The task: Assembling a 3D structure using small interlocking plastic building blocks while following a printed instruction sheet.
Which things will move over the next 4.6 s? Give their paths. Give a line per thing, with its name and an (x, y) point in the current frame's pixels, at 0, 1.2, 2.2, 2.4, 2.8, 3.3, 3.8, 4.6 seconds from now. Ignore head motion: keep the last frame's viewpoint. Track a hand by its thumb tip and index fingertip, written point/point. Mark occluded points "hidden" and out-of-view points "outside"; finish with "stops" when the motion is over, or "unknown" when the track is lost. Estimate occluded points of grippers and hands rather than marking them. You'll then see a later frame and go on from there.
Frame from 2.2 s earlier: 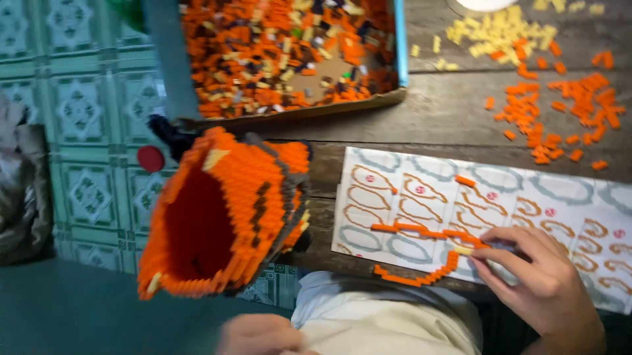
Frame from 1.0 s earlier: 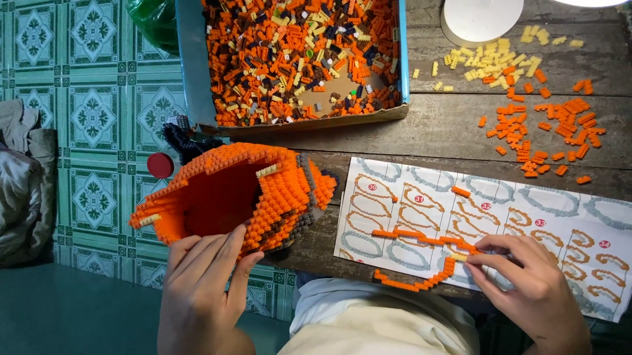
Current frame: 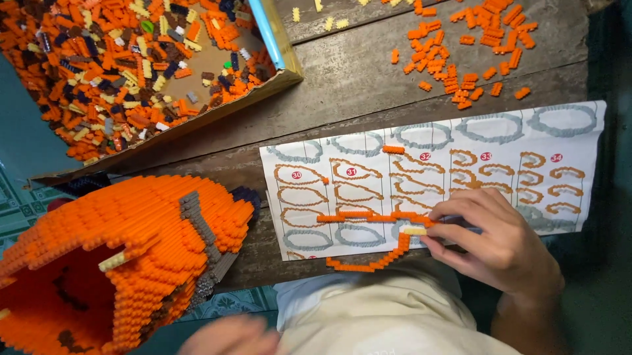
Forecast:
thin curved orange block assembly: (393, 217) (394, 208) (395, 206) (394, 205) (394, 205) (393, 204) (386, 201) (385, 200)
right hand: (423, 239)/(433, 233) (433, 231)/(438, 223) (427, 223)/(428, 212) (415, 217)/(417, 210) (417, 218)/(417, 209) (405, 218)/(408, 210) (395, 215)/(396, 208) (377, 211)/(371, 203)

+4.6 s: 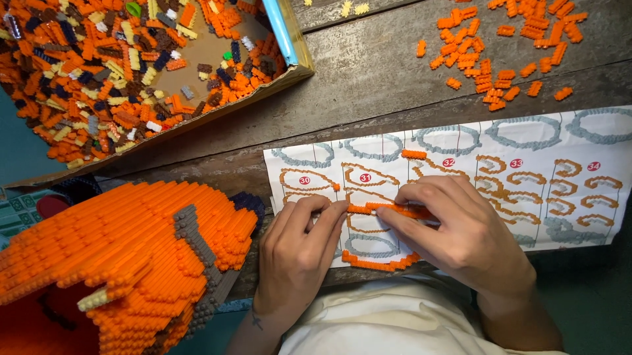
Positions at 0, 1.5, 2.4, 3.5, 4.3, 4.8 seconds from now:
thin curved orange block assembly: (400, 210) (367, 211) (367, 211) (367, 211) (387, 213) (401, 211)
tiny orange block: (337, 187) (339, 188) (352, 186) (355, 197) (352, 192) (363, 196)
long orange block: (414, 154) hidden (359, 187) (368, 197) hidden hidden
left hand: (341, 212)/(342, 203) (338, 195)/(338, 181) (342, 194)/(349, 180) (350, 200)/(352, 187) (340, 197)/(341, 187) (351, 201)/(353, 190)
right hand: (391, 223)/(384, 213) (394, 183)/(391, 170) (369, 192)/(361, 186) (381, 206)/(380, 195) (374, 220)/(365, 210) (381, 220)/(381, 211)

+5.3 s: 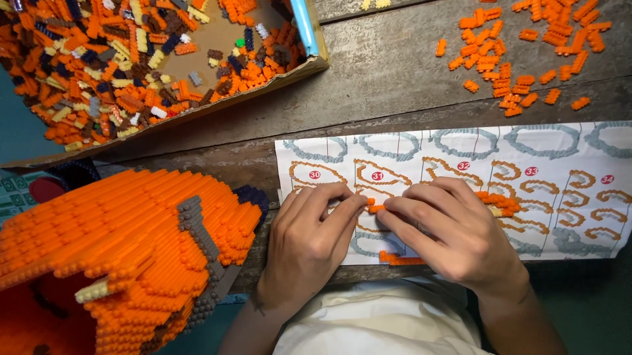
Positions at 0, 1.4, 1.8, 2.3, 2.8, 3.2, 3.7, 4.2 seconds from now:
thin curved orange block assembly: (415, 212) (410, 213) (428, 199) (444, 201) stops
left hand: (360, 204)/(363, 197) (362, 205)/(361, 200) (358, 206)/(355, 189) (341, 213)/(344, 201) (377, 237)/(382, 212) (373, 231)/(381, 209) stops
right hand: (389, 219)/(384, 213) (385, 220)/(379, 212) (460, 196)/(461, 186) (501, 196)/(502, 187) (489, 210)/(490, 199) (474, 209)/(472, 199) (500, 204)/(501, 198) (492, 206)/(491, 200)

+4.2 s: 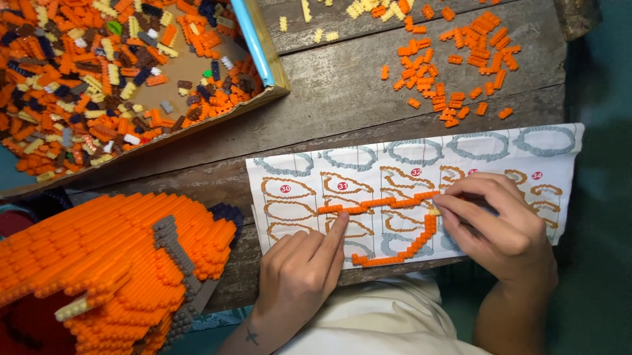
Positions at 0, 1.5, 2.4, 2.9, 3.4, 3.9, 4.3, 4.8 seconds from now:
thin curved orange block assembly: (401, 204) (400, 204) (398, 204) (390, 200) (363, 204) (365, 202) (388, 201) (413, 188)
left hand: (338, 237)/(347, 213) (323, 234)/(326, 214) (332, 236)/(341, 216) (334, 237)/(339, 214) (334, 235)/(337, 224) (334, 233)/(337, 229) (337, 234)/(345, 210) (339, 236)/(345, 207)
right hand: (442, 203)/(440, 198) (452, 193)/(451, 189) (429, 205)/(427, 197) (399, 215)/(398, 201) (339, 220)/(325, 202) (348, 211)/(324, 204) (370, 217)/(359, 200) (392, 198)/(389, 184)

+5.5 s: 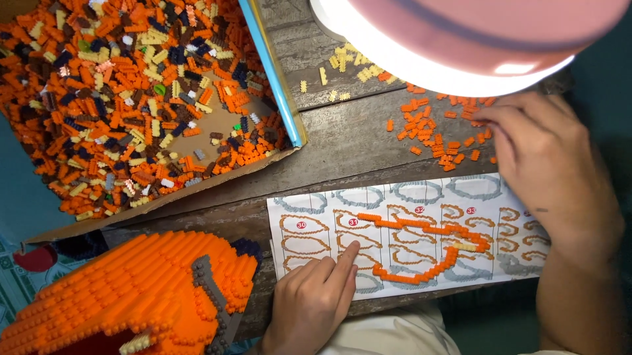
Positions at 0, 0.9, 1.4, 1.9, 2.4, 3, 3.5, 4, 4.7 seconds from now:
thin curved orange block assembly: (431, 229) (431, 229) (397, 219) (394, 227) (391, 230) (385, 230) (385, 232) (390, 230) (391, 232)
small orange block: hidden (373, 234) (350, 238) (351, 227) (351, 225) hidden hidden (353, 224) (351, 226)
left hand: (353, 268)/(357, 244) (351, 261)/(352, 244) (344, 241)/(346, 232) (343, 232)/(346, 227) (345, 232)/(348, 225) (343, 231)/(353, 221) (341, 232)/(352, 221) (347, 235)/(348, 227) (343, 233)/(347, 226)
right hand: (489, 128)/(475, 112) (384, 240)/(381, 228) (367, 226)/(368, 215) (368, 230)/(367, 223) (362, 229)/(361, 224) (358, 234)/(359, 224) (364, 232)/(360, 225) (360, 230)/(360, 227) (358, 233)/(354, 226)

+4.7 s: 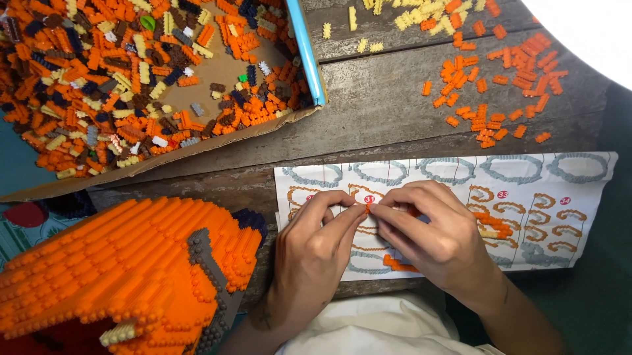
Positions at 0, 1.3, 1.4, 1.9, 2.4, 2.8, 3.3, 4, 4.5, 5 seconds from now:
thin curved orange block assembly: (413, 216) (402, 214) (399, 216) (448, 230) (407, 219) (409, 219) (400, 217) (393, 216) stops
small orange block: hidden hidden hidden hidden (381, 243) (369, 229) (356, 212) (356, 212) (357, 211) (366, 207)
left hand: (359, 213)/(364, 206) (360, 213)/(362, 206) (360, 214)/(362, 206) (353, 214)/(370, 208) (376, 249)/(374, 236) (351, 229)/(355, 220) (348, 216)/(347, 209) (349, 214)/(350, 207) (348, 215)/(351, 208) (346, 214)/(358, 206)
right hand: (377, 215)/(373, 207) (373, 224)/(372, 212) (377, 227)/(372, 212) (490, 93)/(497, 75) (389, 261)/(390, 244) (378, 233)/(385, 221) (373, 224)/(372, 212) (372, 222)/(366, 212) (373, 222)/(364, 214) (379, 216)/(365, 208)

